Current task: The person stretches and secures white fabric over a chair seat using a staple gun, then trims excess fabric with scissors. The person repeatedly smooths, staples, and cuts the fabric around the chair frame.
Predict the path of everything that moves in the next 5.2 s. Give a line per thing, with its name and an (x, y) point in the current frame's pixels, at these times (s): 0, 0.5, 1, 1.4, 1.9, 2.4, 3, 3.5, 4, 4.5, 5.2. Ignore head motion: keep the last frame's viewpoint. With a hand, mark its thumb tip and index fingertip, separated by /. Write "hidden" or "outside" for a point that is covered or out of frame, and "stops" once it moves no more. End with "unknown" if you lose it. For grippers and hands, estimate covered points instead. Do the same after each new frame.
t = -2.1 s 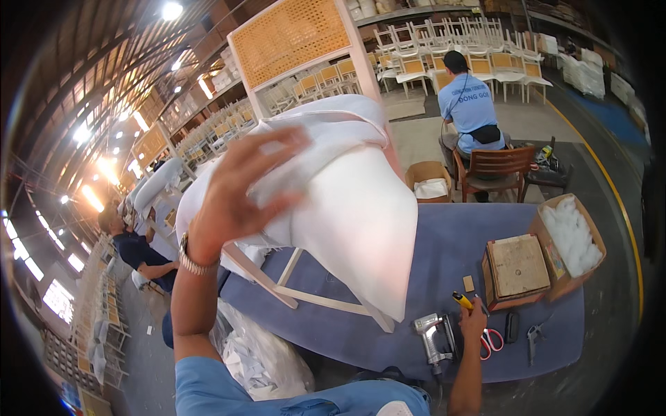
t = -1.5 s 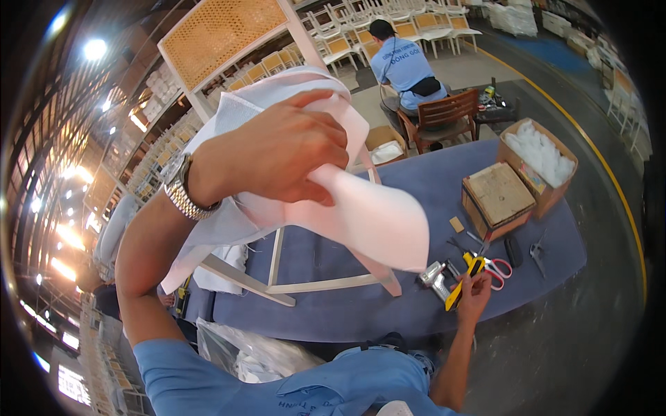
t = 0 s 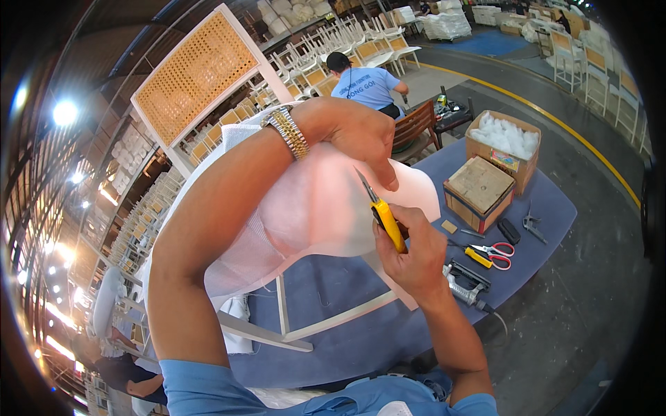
white wooden chair with cane back: (265, 182) (265, 182) (265, 182) (265, 182) (260, 177) (251, 195) (250, 189) (249, 196) (249, 206) (247, 229) (245, 246)
yellow utility knife: (386, 218) (385, 225) (420, 271) (473, 150) (348, 161) (360, 188) (364, 196) (402, 249) (470, 241) stops
white foam padding piece: (413, 194) (415, 197) (444, 198) (419, 195) (418, 215) (397, 238) (402, 217) (401, 227) (433, 314) (433, 339) (419, 325)
left hand: (392, 188)/(364, 178) (394, 187)/(362, 174) (421, 166)/(383, 169) (324, 114)/(300, 137) (357, 177)/(319, 243) (350, 210)/(324, 246) (355, 208)/(335, 242) (356, 217)/(337, 254) (441, 304)/(428, 316) (436, 332)/(426, 341) (423, 323)/(418, 330)
right hand: (377, 225)/(391, 211) (383, 230)/(392, 216) (417, 281)/(426, 270) (469, 140)/(470, 130) (349, 161)/(334, 153) (366, 193)/(348, 181) (375, 203)/(362, 185) (410, 248)/(399, 240) (424, 185)/(417, 181) (310, 216)/(301, 205) (414, 257)/(400, 273)

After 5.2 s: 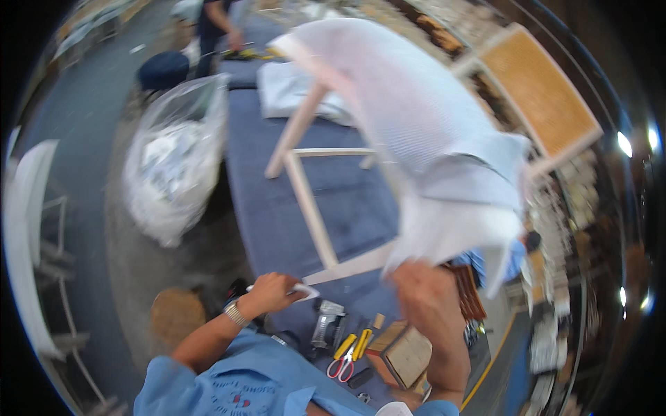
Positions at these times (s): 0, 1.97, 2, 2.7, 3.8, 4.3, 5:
white wooden chair with cane back: (406, 135) (475, 174) (481, 175) (496, 205) (426, 155) (430, 151) (437, 151)
white woven upholstery fabric: (406, 114) (476, 160) (484, 160) (473, 202) (432, 153) (433, 157) (439, 155)
left hand: (306, 296)/(296, 290) (519, 187)/(511, 166) (522, 185)/(511, 162) (479, 167)/(487, 152) (384, 275)/(400, 252) (400, 281)/(417, 258) (415, 279)/(429, 253)
right hand: (395, 298)/(383, 284) (295, 332)/(296, 330) (299, 338)/(300, 335) (446, 299)/(420, 273) (389, 295)/(348, 310) (356, 272)/(314, 285) (360, 273)/(319, 292)

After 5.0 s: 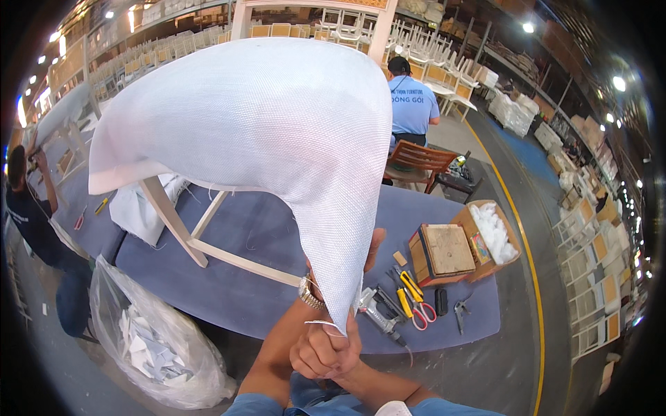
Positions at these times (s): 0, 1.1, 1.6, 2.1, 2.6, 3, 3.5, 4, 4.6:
white wooden chair with cane back: (271, 130) (241, 117) (276, 110) (269, 108) (258, 126) (257, 130) (266, 128) (259, 121) (259, 133)
white woven upholstery fabric: (276, 125) (222, 120) (271, 110) (264, 112) (245, 132) (242, 142) (254, 128) (249, 127) (253, 132)
left hand: (383, 231)/(368, 205) (374, 265)/(385, 227) (353, 229)/(317, 204) (358, 246)/(331, 218) (359, 229)/(341, 203) (354, 232)/(342, 211) (354, 229)/(349, 214) (354, 229)/(347, 214) (340, 207)/(270, 202)
right hand: (348, 303)/(345, 349) (275, 164)/(248, 75) (430, 59)/(400, 41) (363, 95)/(332, 60) (260, 151)/(227, 80) (286, 230)/(232, 127) (373, 246)/(304, 120) (368, 219)/(298, 109) (351, 192)/(301, 105)

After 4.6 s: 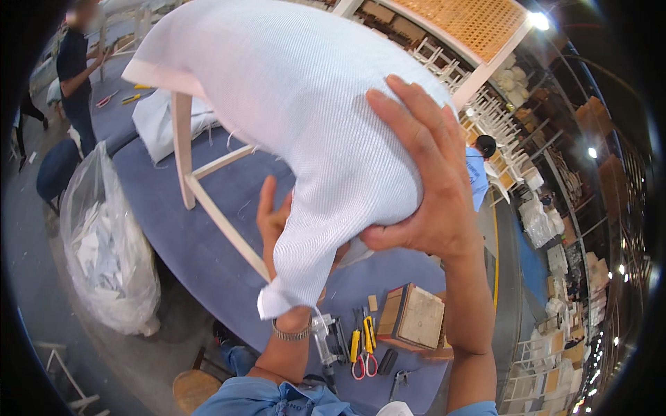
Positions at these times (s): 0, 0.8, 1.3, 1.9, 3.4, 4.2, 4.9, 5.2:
white wooden chair with cane back: (312, 109) (283, 100) (336, 100) (339, 102) (319, 105) (322, 99) (326, 100) (328, 101)
white woven upholstery fabric: (307, 104) (282, 94) (327, 100) (335, 96) (320, 96) (323, 89) (327, 91) (329, 91)
silver pneumatic staple gun: (329, 340) (329, 340) (329, 340) (329, 340) (372, 326) stops
left hand: (351, 232)/(282, 186) (370, 242)/(374, 207) (346, 231)/(337, 209) (315, 205)/(323, 186) (355, 228)/(360, 213) (355, 229)/(362, 214) (350, 228)/(361, 212) (349, 226)/(361, 209)
right hand: (373, 223)/(376, 102) (345, 220)/(378, 100) (498, 182)/(480, 133) (349, 257)/(389, 237) (369, 326)/(391, 293) (369, 322)/(387, 291) (370, 322)/(394, 292) (370, 317)/(388, 293)

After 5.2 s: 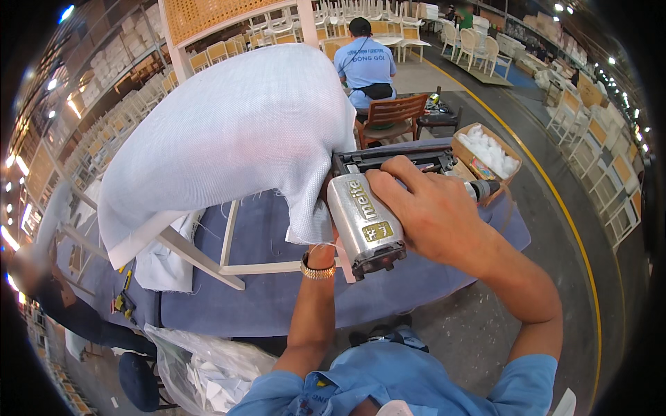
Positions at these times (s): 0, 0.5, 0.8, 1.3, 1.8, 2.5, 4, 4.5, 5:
white wooden chair with cane back: (245, 135) (242, 137) (241, 136) (244, 142) (247, 137) (272, 133) (296, 131) (286, 128) (265, 140)
white woven upholstery fabric: (239, 130) (236, 132) (236, 131) (238, 137) (242, 132) (266, 132) (283, 125) (273, 123) (251, 135)
silver pneumatic staple gun: (375, 203) (378, 214) (376, 209) (379, 220) (375, 216) (413, 240) (435, 239) (399, 262) (412, 185)
left hand: (332, 180)/(329, 164) (324, 176)/(323, 159) (327, 176)/(327, 157) (331, 186)/(320, 165) (332, 185)/(319, 157) (309, 195)/(287, 174) (333, 177)/(298, 175) (335, 196)/(272, 189) (306, 221)/(259, 215)
right hand: (387, 208)/(378, 186) (390, 219)/(378, 196) (389, 213)/(378, 192) (394, 222)/(380, 197) (387, 216)/(375, 199) (406, 253)/(411, 234) (354, 224)/(350, 220) (406, 276)/(396, 254) (405, 223)/(393, 208)

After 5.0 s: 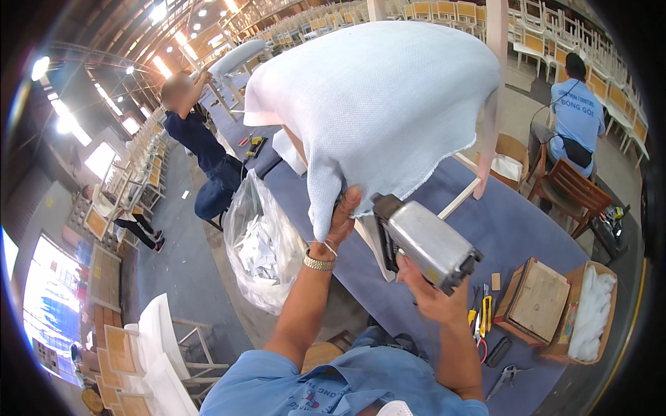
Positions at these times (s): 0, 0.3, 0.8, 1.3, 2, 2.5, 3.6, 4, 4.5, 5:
white wooden chair with cane back: (380, 109) (379, 108) (381, 109) (387, 104) (380, 107) (383, 111) (363, 110) (361, 104) (365, 112) (390, 141)
white woven upholstery fabric: (369, 99) (370, 98) (372, 104) (382, 97) (371, 101) (374, 106) (359, 99) (359, 93) (363, 96) (360, 114)
silver pneumatic staple gun: (421, 242) (402, 231) (395, 228) (438, 234) (407, 228) (412, 226) (367, 246) (355, 238) (434, 304) (430, 324)
left hand: (352, 192)/(343, 162) (343, 194)/(350, 177) (333, 189)/(359, 181) (368, 179)/(350, 165) (360, 210)/(354, 187) (345, 209)/(353, 191) (379, 178)/(373, 154) (376, 180)/(372, 154) (366, 179)/(357, 154) (305, 169)/(313, 150)
right hand: (400, 267)/(409, 247) (385, 259)/(393, 235) (376, 256)/(388, 230) (413, 260)/(420, 242) (398, 252)/(403, 225) (401, 249)/(400, 226) (390, 258)/(382, 221) (379, 251)/(376, 223) (422, 317)/(440, 293) (455, 331)/(464, 324)

